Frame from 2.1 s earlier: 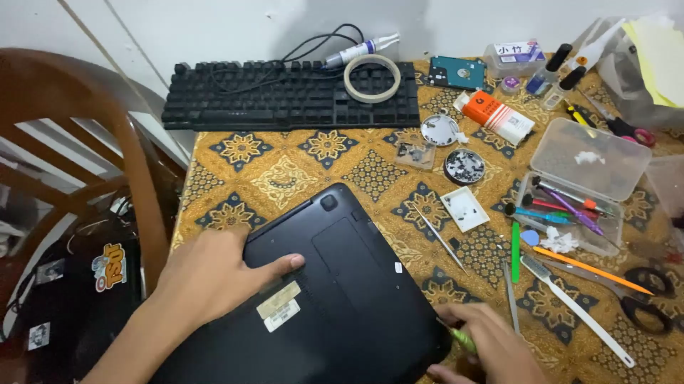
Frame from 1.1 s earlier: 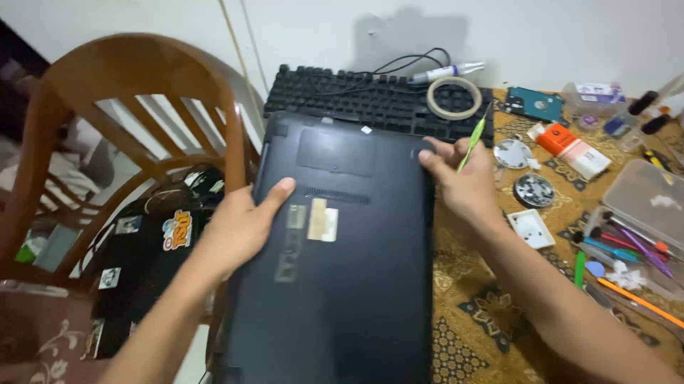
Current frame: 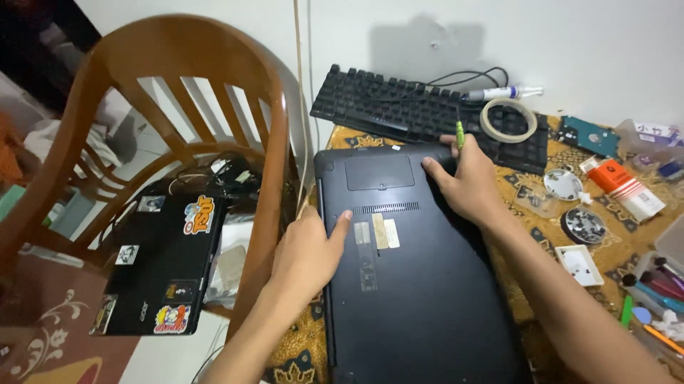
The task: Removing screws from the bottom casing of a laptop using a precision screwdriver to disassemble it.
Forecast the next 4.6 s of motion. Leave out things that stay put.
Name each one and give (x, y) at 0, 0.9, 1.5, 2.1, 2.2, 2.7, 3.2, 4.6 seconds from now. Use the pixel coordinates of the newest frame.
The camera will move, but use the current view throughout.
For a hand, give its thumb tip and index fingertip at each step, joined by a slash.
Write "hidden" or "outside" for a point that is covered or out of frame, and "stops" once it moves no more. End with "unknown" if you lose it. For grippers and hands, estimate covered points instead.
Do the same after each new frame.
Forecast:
black laptop with underside labels: (411, 272) (420, 272) (429, 265) stops
green precision screwdriver: (460, 134) (433, 188) (373, 295) (362, 293) (357, 289) (382, 340) outside (383, 337)
left hand: (347, 212)/(324, 234) (349, 330)/(347, 265) (347, 333)/(341, 268) (348, 331)/(341, 270) (346, 327)/(338, 268) (346, 329)/(338, 270) (330, 382)/(334, 296) (324, 355)/(331, 287)
right hand: (426, 159)/(443, 140) (425, 201)/(445, 217) (389, 305)/(380, 299) (384, 305)/(360, 289) (358, 310)/(374, 295) (399, 321)/(396, 323) outside (399, 338)/(395, 317)

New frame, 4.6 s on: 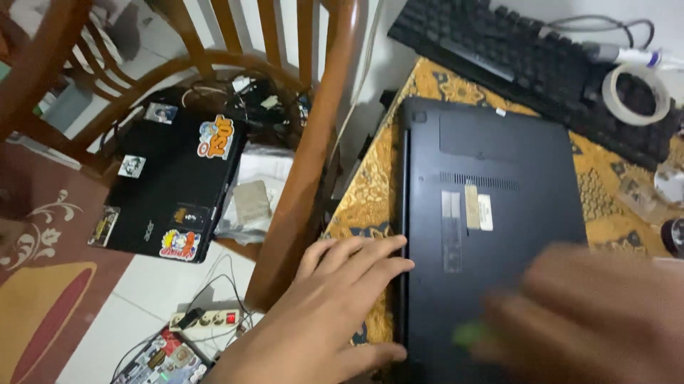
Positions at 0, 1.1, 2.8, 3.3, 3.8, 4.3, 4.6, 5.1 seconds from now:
black laptop with underside labels: (495, 247) (495, 247) (491, 222) (499, 221) (494, 215) stops
green precision screwdriver: (470, 336) hidden hidden (595, 116) (580, 86) (578, 85) (569, 84) (551, 98)
left hand: (408, 350)/(417, 267) (429, 205)/(416, 136) (473, 155)/(460, 112) (516, 155)/(501, 103) (503, 142)/(491, 99) stops
right hand: (492, 343)/(491, 317) (462, 98)/(454, 96) unknown

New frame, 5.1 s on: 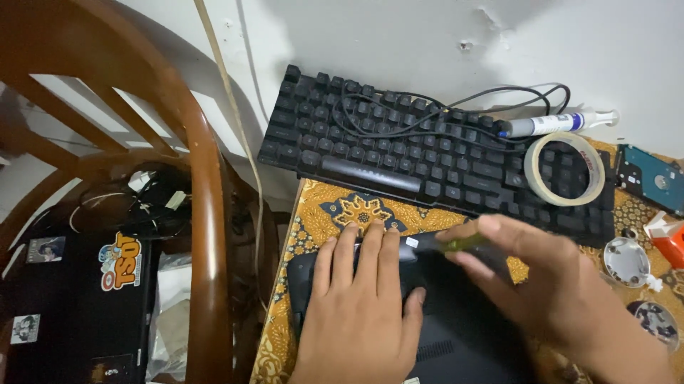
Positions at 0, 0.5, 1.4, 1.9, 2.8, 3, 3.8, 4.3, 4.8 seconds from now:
black laptop with underside labels: (433, 372) (433, 372) (433, 372) outside outside outside outside outside outside
green precision screwdriver: (464, 242) (479, 245) (456, 240) (475, 235) outside outside outside outside outside
left hand: (422, 295)/(396, 232) (424, 294)/(397, 231) (426, 293)/(399, 234) (435, 314)/(422, 265) outside outside outside outside outside
right hand: (461, 276)/(484, 211) (448, 258)/(506, 223) (438, 252)/(478, 224) (446, 249)/(501, 213) outside outside outside outside outside

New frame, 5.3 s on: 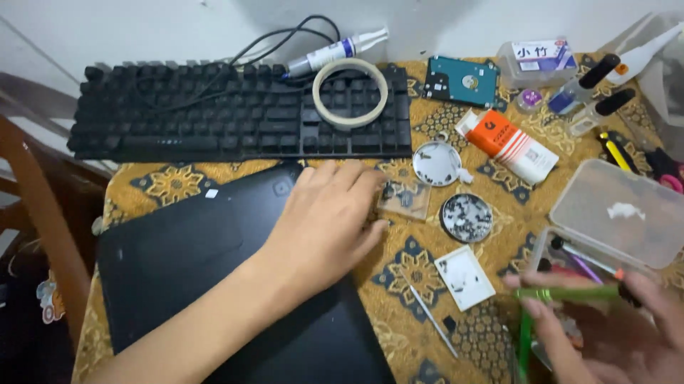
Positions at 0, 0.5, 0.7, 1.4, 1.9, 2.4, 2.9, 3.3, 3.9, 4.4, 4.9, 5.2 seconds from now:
green precision screwdriver: (566, 293) (558, 291) (532, 256) (451, 176) (446, 182) (427, 178) (456, 172) (462, 186) (512, 222) (499, 277) (520, 289) (522, 274)
small clear square screw tray: (404, 198) (400, 212) stops
left hand: (378, 222)/(379, 185) (384, 256)/(369, 206) (362, 250)/(362, 204) (366, 240)/(355, 195) (358, 230)/(352, 189) (358, 231)/(351, 187) (362, 214)/(358, 182) (383, 220)/(383, 194) (335, 228)/(345, 226) (325, 244)/(316, 241) (329, 244)/(322, 247) (343, 263)/(333, 264)
right hand: (533, 311)/(611, 246) (527, 297)/(514, 273) (585, 210)/(493, 234) (428, 194)/(486, 144) (424, 205)/(477, 149) (415, 197)/(448, 149) (435, 188)/(494, 139) (430, 204)/(507, 135) (467, 244)/(469, 222) (478, 296)/(545, 226) (485, 309)/(490, 280) (489, 296)/(487, 275)

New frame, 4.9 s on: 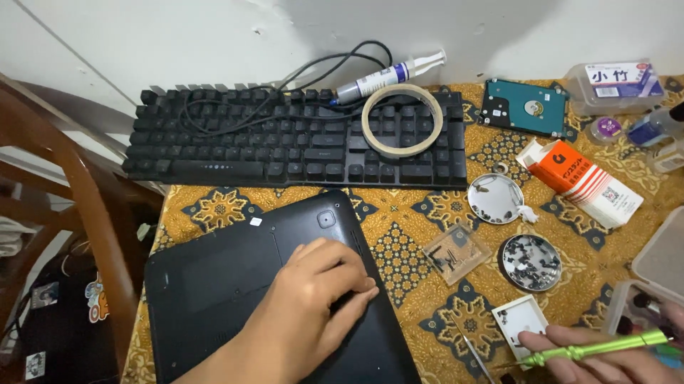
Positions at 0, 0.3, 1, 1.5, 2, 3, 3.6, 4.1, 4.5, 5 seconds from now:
green precision screwdriver: (590, 349) (603, 344) outside outside outside outside outside outside outside outside
left hand: (376, 292)/(369, 295) (392, 315)/(381, 317) outside outside outside outside outside outside outside outside
right hand: (545, 367)/(551, 333) (559, 364)/(558, 339) outside outside outside outside outside outside outside outside

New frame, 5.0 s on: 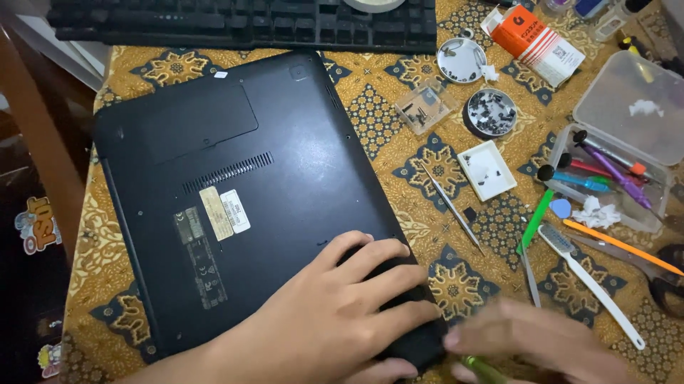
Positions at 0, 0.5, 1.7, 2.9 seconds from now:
green precision screwdriver: (486, 371) (489, 359) (501, 356) (475, 229)
left hand: (423, 369)/(433, 313) (424, 372)/(433, 313) (426, 374)/(425, 291) (391, 302)/(361, 224)
right hand: (460, 370)/(445, 361) (510, 350)/(457, 351) (520, 336)/(455, 338) (460, 264)/(507, 185)

